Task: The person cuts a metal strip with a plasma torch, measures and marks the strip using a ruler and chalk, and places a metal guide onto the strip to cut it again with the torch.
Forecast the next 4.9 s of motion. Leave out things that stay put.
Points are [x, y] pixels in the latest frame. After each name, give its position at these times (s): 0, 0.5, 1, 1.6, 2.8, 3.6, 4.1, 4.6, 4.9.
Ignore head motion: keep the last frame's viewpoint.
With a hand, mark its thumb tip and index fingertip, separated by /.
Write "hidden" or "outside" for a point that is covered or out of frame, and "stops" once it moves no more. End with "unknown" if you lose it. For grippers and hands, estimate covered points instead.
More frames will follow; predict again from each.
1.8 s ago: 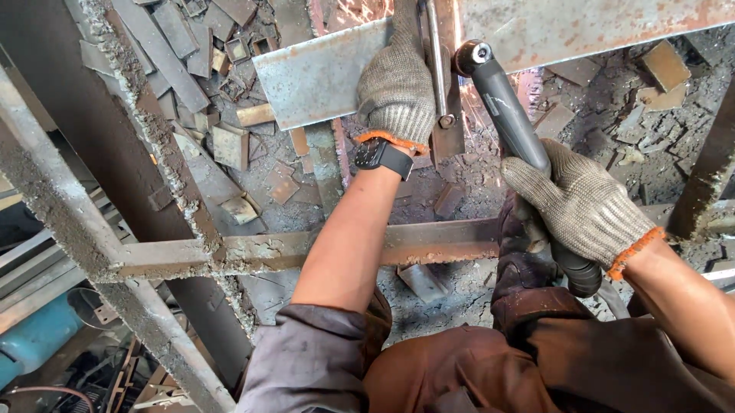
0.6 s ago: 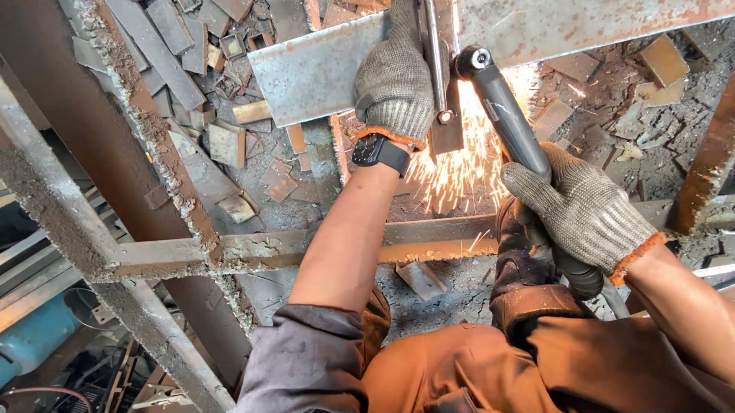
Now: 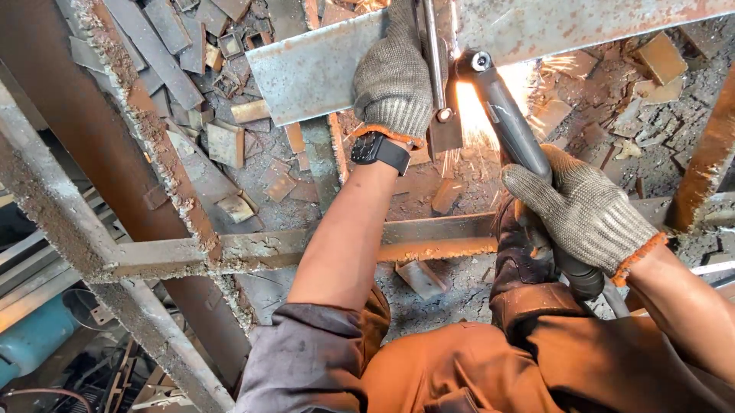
black plasma cutting torch: [514, 135] [516, 133] [517, 140] [527, 133] [507, 93] [510, 99] [510, 110] [511, 115] [513, 119]
left hand: [439, 39]/[403, 2] [437, 38]/[406, 14] [441, 40]/[403, 5] [421, 54]/[408, 45] [432, 35]/outside [416, 35]/[401, 19] [415, 36]/[402, 13] [428, 33]/[410, 25] [432, 34]/[409, 20]
right hand: [502, 173]/[508, 173] [505, 176]/[508, 173] [506, 183]/[519, 183] [521, 181]/[523, 169] [492, 129]/[497, 138] [498, 139]/[509, 150] [499, 147]/[505, 162] [501, 154]/[504, 162] [503, 157]/[511, 163]

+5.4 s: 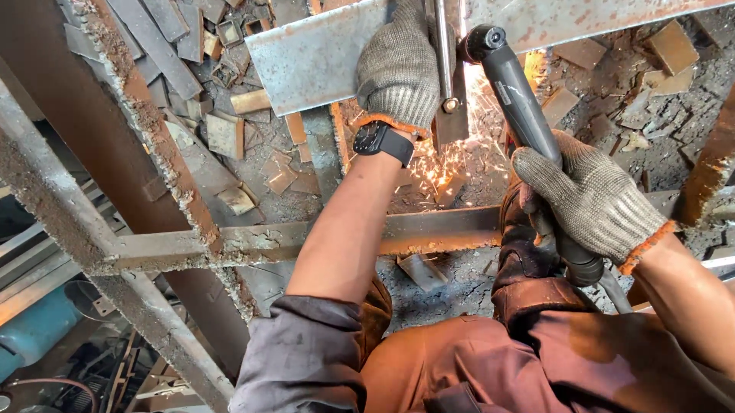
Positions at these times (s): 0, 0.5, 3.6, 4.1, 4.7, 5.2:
black plasma cutting torch: [524, 119] [526, 128] outside stops
rusty metal guide with handle: [449, 63] [451, 65] outside stops
short rectangular metal piece: [328, 56] [328, 56] [406, 109] [443, 159] hidden hidden
left hand: [439, 24]/[420, 14] [447, 32]/[421, 18] [401, 109]/[396, 128] [443, 185]/[417, 183] outside [644, 86]/[571, 1]
right hand: [519, 162]/[516, 160] [515, 165]/[517, 162] outside [540, 174]/[531, 132] unknown

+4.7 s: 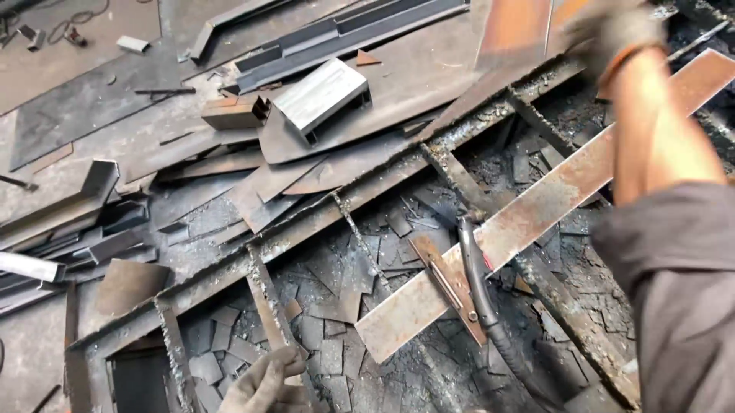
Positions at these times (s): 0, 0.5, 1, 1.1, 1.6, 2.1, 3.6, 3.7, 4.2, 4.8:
black plasma cutting torch: [474, 275] [474, 275] [474, 275] [474, 275] [474, 275] [474, 275] [436, 326] [474, 283] [593, 219] [591, 218]
rusty metal guide with handle: [448, 289] [448, 289] [448, 289] [448, 289] [448, 289] [464, 286] [379, 350] [380, 348] [430, 318] [492, 268]
long rusty metal strip: [551, 197] [551, 197] [562, 205] [566, 216] [576, 217] [558, 235] [475, 264] [467, 270] [484, 265] [478, 262]
left hand: [280, 364]/[292, 359] [376, 371]/[361, 341] [438, 345]/[416, 309] [449, 341]/[425, 302] [473, 315]/[442, 262] [453, 323]/[438, 280] [394, 375]/[356, 347] [395, 363]/[357, 342] [429, 328]/[394, 308] [500, 301]/[457, 266]
right hand: [573, 62]/[580, 57] [521, 272]/[530, 265] [467, 295]/[489, 268] [460, 307]/[483, 271] [489, 332]/[509, 298] [471, 303]/[482, 295] [458, 368]/[473, 351] [489, 331]/[506, 321] [589, 255]/[617, 257] outside

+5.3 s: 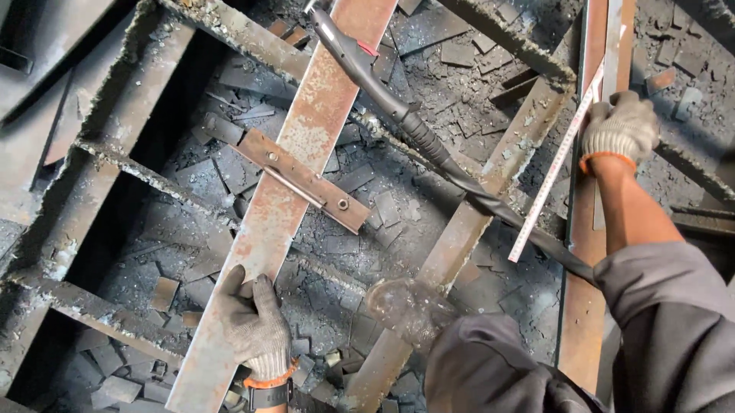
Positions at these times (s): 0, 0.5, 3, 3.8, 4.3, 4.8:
long rusty metal strip: [287, 184] [274, 194] [199, 352] [199, 360] stops
white measuring tape ruler: [556, 163] [543, 168] [231, 309] [186, 367] [199, 348] [198, 364]
white chalk stick: hidden hidden hidden [236, 303] [229, 369] [243, 373]
left hand: [263, 283]/[237, 275] [299, 286]/[285, 273] [195, 371]/[185, 363] [193, 378]/[177, 373] [199, 377]/[191, 363] [196, 381]/[194, 368]
right hand: [589, 108]/[605, 112] [577, 109]/[598, 112] [281, 224]/[286, 220] [244, 312]/[243, 296] [243, 383]/[253, 384] [246, 396]/[258, 367]

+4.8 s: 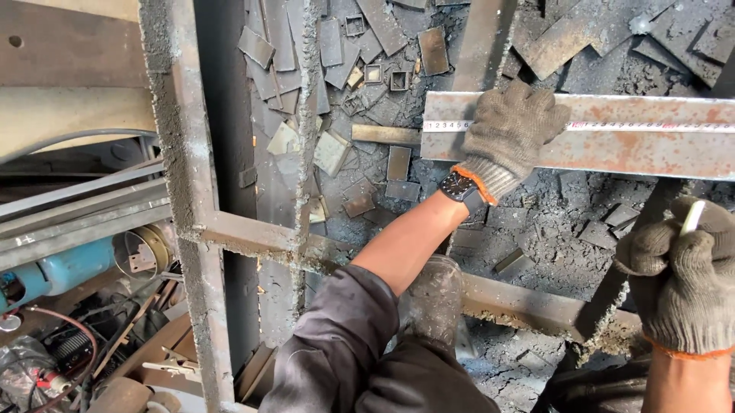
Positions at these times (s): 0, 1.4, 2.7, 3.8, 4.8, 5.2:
white measuring tape ruler: [597, 126] [645, 130] [656, 136] [639, 134] stops
white chalk stick: [693, 218] [677, 187] [652, 171] [614, 143] [597, 169] [616, 144]
left hand: [546, 126]/[560, 114] [544, 120]/[564, 108] [542, 136]/[545, 121] [539, 133]/[552, 116] [536, 139]/[557, 117] [531, 136]/[547, 123]
right hand: [696, 245]/[679, 226] [690, 207]/[678, 203] [664, 182]/[653, 188] [618, 145]/[624, 167] [597, 175]/[601, 183] [621, 147]/[624, 160]

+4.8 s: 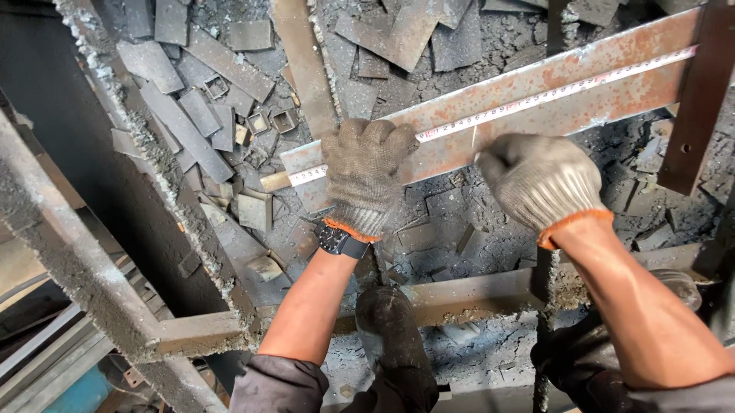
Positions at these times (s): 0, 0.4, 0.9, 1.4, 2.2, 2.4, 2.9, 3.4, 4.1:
white measuring tape ruler: [500, 111] [502, 109] [503, 110] [595, 124] outside outside outside hidden hidden
white chalk stick: [478, 157] [481, 130] [479, 129] [691, 187] outside outside hidden hidden [519, 315]
steel try square: hidden hidden hidden hidden outside outside hidden hidden [466, 220]
left hand: [405, 157]/[411, 132] [401, 154]/[408, 138] [403, 157]/[408, 138] [432, 170]/[426, 163] [534, 205]/[535, 180] [506, 185]/[498, 169] [475, 171]/[467, 150] [519, 78]/outside [470, 95]/[446, 63]
right hand: [478, 165]/[488, 167] [483, 134]/[497, 140] [481, 128]/[493, 130] [566, 225]/[587, 213] outside outside unknown

